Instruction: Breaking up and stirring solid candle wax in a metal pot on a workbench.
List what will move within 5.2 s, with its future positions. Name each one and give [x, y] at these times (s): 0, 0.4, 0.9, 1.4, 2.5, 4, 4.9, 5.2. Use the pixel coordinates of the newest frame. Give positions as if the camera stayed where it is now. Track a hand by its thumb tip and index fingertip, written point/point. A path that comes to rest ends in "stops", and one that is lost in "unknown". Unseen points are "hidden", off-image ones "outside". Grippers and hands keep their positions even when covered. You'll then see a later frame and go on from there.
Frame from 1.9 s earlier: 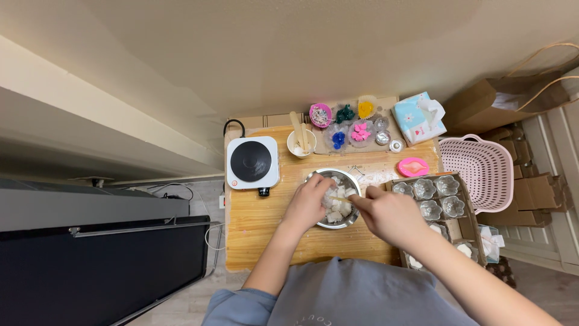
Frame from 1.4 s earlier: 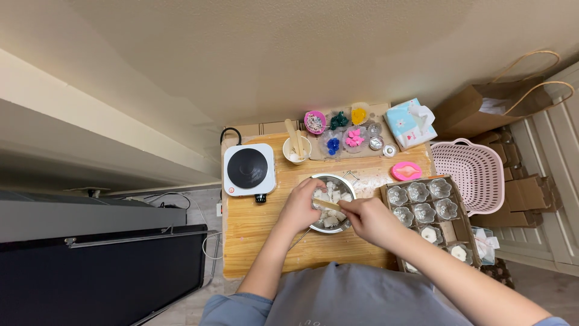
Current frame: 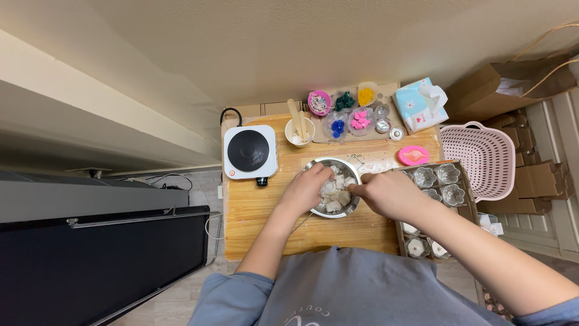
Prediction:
wooden stir stick: [344, 189] [336, 189] [339, 193] [343, 196] [368, 182] [338, 190] [338, 206] [335, 206]
flower-shaped glass candle cup: [324, 187] [324, 187] [322, 189] [324, 189] [320, 183] [327, 191] [329, 200] [328, 201]
left hand: [316, 191]/[330, 178] [316, 192]/[330, 175] [314, 195]/[327, 176] [316, 191]/[329, 178] [332, 194]/[328, 171] [335, 197]/[333, 184] [324, 207]/[333, 195] [322, 207]/[331, 193]
right hand: [363, 195]/[351, 190] [363, 195]/[347, 185] [372, 195]/[353, 186] [372, 196]/[355, 190] [388, 191]/[390, 187] [356, 197]/[353, 189] [351, 210]/[349, 210] [346, 207]/[344, 206]

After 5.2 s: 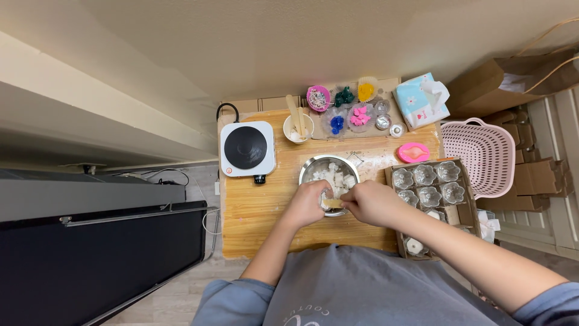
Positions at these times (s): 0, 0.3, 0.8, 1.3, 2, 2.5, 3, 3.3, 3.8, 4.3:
wooden stir stick: [334, 203] [334, 199] [332, 200] [331, 196] [342, 184] [339, 194] [325, 179] [318, 173] [317, 165] [318, 165]
flower-shaped glass candle cup: [327, 198] [326, 196] [324, 197] [325, 193] [320, 187] [331, 213] [316, 201] [310, 196] [312, 189] [312, 190]
left hand: [320, 204]/[330, 190] [322, 200]/[329, 188] [320, 201]/[327, 190] [318, 198]/[323, 190] [310, 196]/[313, 172] [328, 226]/[339, 207] [322, 214]/[326, 193] [318, 210]/[323, 189] [320, 204]/[325, 182] [319, 205]/[325, 182]
right hand: [345, 205]/[343, 203] [344, 201]/[341, 198] [341, 202]/[336, 200] [340, 198]/[337, 196] [364, 196]/[353, 184] [346, 203]/[341, 185] [365, 153]/[370, 146] [357, 151]/[364, 148] [345, 176]/[344, 168] [410, 153]/[422, 151]

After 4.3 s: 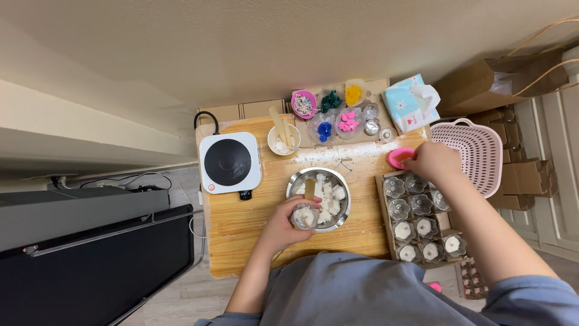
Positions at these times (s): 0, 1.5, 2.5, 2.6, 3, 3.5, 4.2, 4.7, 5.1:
wooden stir stick: [309, 189] [310, 191] [332, 210] [341, 207] [334, 218] [332, 223] [332, 211] [337, 209] [344, 208]
flower-shaped glass candle cup: [304, 216] [304, 218] [325, 231] [317, 224] [316, 217] [321, 220] [320, 216] [320, 216] [319, 207]
left hand: [313, 232]/[317, 208] [313, 234]/[318, 209] [328, 248]/[332, 225] [326, 238]/[323, 213] [326, 228]/[318, 205] [326, 230]/[321, 208] [321, 225]/[321, 206] [314, 221]/[321, 210] [310, 201]/[316, 190]
right hand: [404, 166]/[417, 163] [337, 205]/[335, 199] [346, 216]/[349, 213] [356, 213]/[361, 213] [355, 228]/[364, 226] [355, 237]/[357, 234] [346, 211]/[345, 206] [350, 209]/[347, 206] [357, 213]/[356, 203]

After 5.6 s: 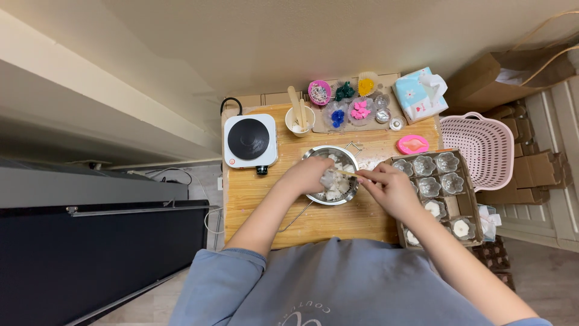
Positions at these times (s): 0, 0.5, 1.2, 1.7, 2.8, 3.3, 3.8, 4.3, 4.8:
wooden stir stick: [346, 173] [338, 186] [338, 183] [343, 179] [345, 183] [342, 181] [333, 181] [336, 186] [331, 186]
flower-shaped glass candle cup: [331, 178] [321, 180] [323, 178] [323, 180] [319, 184] [309, 176] [319, 181] stops
left hand: [321, 187]/[331, 168] [312, 183]/[327, 171] [312, 177]/[330, 168] [328, 189]/[332, 171] [318, 192]/[328, 172] [308, 187]/[310, 164] [313, 190]/[323, 169] [309, 190]/[315, 172] [311, 192]/[314, 174]
right hand: [360, 182]/[358, 173] [359, 194]/[352, 185] [359, 192]/[355, 185] [367, 189]/[363, 181] [368, 185]/[364, 185] [365, 186]/[362, 180] [351, 188]/[343, 180] [362, 192]/[350, 185] [357, 196]/[339, 185]

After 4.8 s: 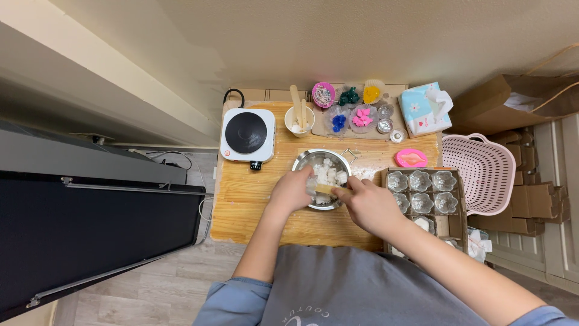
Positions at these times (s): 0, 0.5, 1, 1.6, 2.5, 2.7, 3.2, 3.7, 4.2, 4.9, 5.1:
wooden stir stick: [327, 190] [337, 187] [333, 182] [327, 195] [332, 186] [327, 182] [328, 189] [327, 194] [340, 192] [348, 181] [347, 183]
flower-shaped glass candle cup: [313, 186] [305, 179] [317, 184] [316, 191] [321, 179] [318, 179] [314, 184] [318, 192] [318, 187] [309, 179] [299, 177]
left hand: [307, 194]/[311, 176] [316, 194]/[306, 169] [326, 200]/[323, 176] [320, 201]/[324, 181] [327, 184]/[322, 164] [329, 181]/[318, 162] [330, 195]/[324, 175] [333, 201]/[329, 183] [333, 199]/[329, 179] [318, 188]/[311, 165] [307, 184]/[300, 162]
right hand: [351, 203]/[335, 190] [359, 197]/[353, 189] [361, 195]/[350, 182] [349, 201]/[342, 193] [354, 203]/[349, 190] [349, 196]/[345, 186] [355, 192]/[347, 184] [352, 204]/[343, 193] [363, 200]/[356, 190] [374, 192]/[371, 182] [368, 193]/[364, 184]

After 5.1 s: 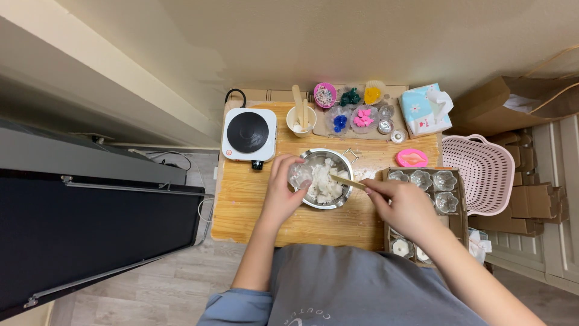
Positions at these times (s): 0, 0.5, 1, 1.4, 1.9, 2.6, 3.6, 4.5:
wooden stir stick: [348, 182] [340, 188] [352, 186] [349, 190] [447, 199] [463, 228] [460, 229] [412, 190]
flower-shaped glass candle cup: [300, 176] [296, 180] [295, 181] [306, 183] [405, 203] [450, 227] stops
flower-shaped glass candle cup: [426, 223] [426, 223] [426, 223] [426, 223] [426, 223] hidden [425, 227] [398, 200]
left hand: [308, 183]/[301, 161] [310, 192]/[298, 166] [311, 193]/[297, 167] [321, 195]/[307, 168] [405, 219]/[406, 191] [432, 238]/[449, 217] [409, 238]/[416, 220] [400, 216]/[396, 189]
right hand: [369, 192]/[365, 183] [361, 199]/[352, 189] [371, 202]/[361, 190] [370, 206]/[360, 192] [453, 220]/[443, 220] [464, 250]/[455, 247] [462, 250]/[453, 246] [418, 211]/[409, 214]

